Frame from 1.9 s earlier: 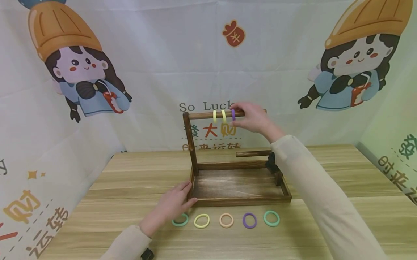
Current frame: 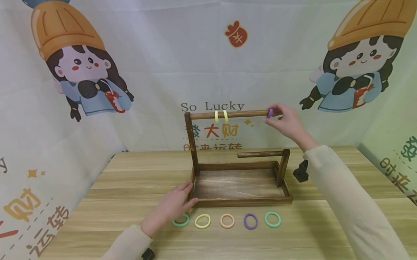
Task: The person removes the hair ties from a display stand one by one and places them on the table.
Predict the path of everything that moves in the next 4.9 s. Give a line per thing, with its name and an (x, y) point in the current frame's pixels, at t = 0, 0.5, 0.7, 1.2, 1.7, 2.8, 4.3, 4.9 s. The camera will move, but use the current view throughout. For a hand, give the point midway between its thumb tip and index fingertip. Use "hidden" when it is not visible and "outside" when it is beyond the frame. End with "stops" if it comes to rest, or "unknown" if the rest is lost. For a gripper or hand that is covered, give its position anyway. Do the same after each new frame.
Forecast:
purple hair tie: (270, 113) (275, 115) (276, 118) (277, 129) (279, 145) (279, 173) (287, 211) (292, 216)
right hand: (257, 116) (261, 117) (262, 120) (264, 130) (265, 144) (265, 170) (273, 207) (277, 211)

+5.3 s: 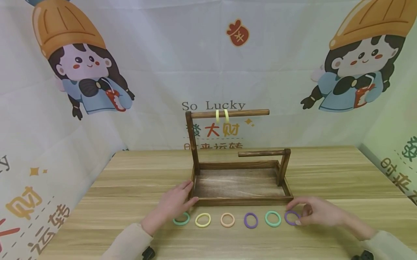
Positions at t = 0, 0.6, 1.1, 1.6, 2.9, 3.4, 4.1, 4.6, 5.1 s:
yellow hair tie: (227, 115) (227, 115) (227, 115) (227, 115) (227, 115) (227, 115) (226, 115) (228, 115) (237, 112)
right hand: (281, 209) (280, 181) (280, 159) (279, 138) (238, 107) (225, 111) (219, 118) (219, 118) (227, 117)

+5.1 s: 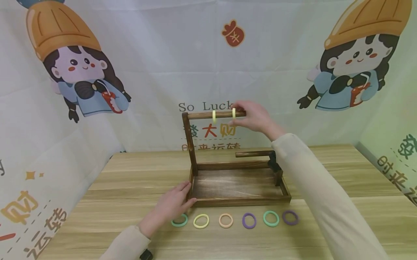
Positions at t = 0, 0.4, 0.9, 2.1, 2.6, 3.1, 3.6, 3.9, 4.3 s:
yellow hair tie: (234, 113) (247, 111) (260, 110) (278, 113) (285, 121) (289, 130) (294, 140) (298, 147) (302, 158)
right hand: (224, 118) (235, 116) (248, 113) (265, 114) (272, 123) (273, 129) (278, 138) (282, 146) (286, 155)

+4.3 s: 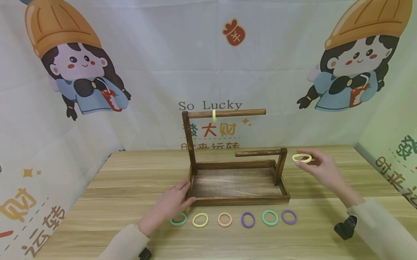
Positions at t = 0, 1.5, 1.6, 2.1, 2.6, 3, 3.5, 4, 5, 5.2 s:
yellow hair tie: (302, 157) (309, 199) (310, 201) (309, 208) stops
right hand: (286, 155) (294, 195) (293, 197) (291, 204) (291, 203) (292, 189) (289, 173) (286, 153) (261, 133) (254, 133)

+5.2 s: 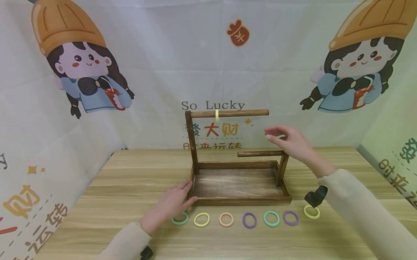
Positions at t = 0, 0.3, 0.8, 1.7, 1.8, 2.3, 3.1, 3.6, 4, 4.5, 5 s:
yellow hair tie: (217, 115) (217, 115) (217, 115) (217, 115) (217, 115) (216, 115) (223, 114) (235, 112) (245, 111) (260, 110) (268, 110)
right hand: (256, 133) (245, 131) (230, 115) (212, 115) (211, 116) (210, 117) (214, 116) (225, 115) (234, 114) (247, 112) (255, 112)

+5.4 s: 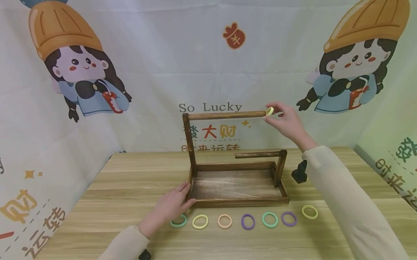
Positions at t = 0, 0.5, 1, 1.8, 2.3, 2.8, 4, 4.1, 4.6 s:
yellow hair tie: (270, 111) (278, 116) (283, 123) (297, 139) (304, 152) (314, 165) (326, 191) (326, 195) (327, 204)
right hand: (256, 113) (265, 117) (271, 123) (283, 137) (290, 150) (299, 162) (310, 187) (309, 190) (310, 199)

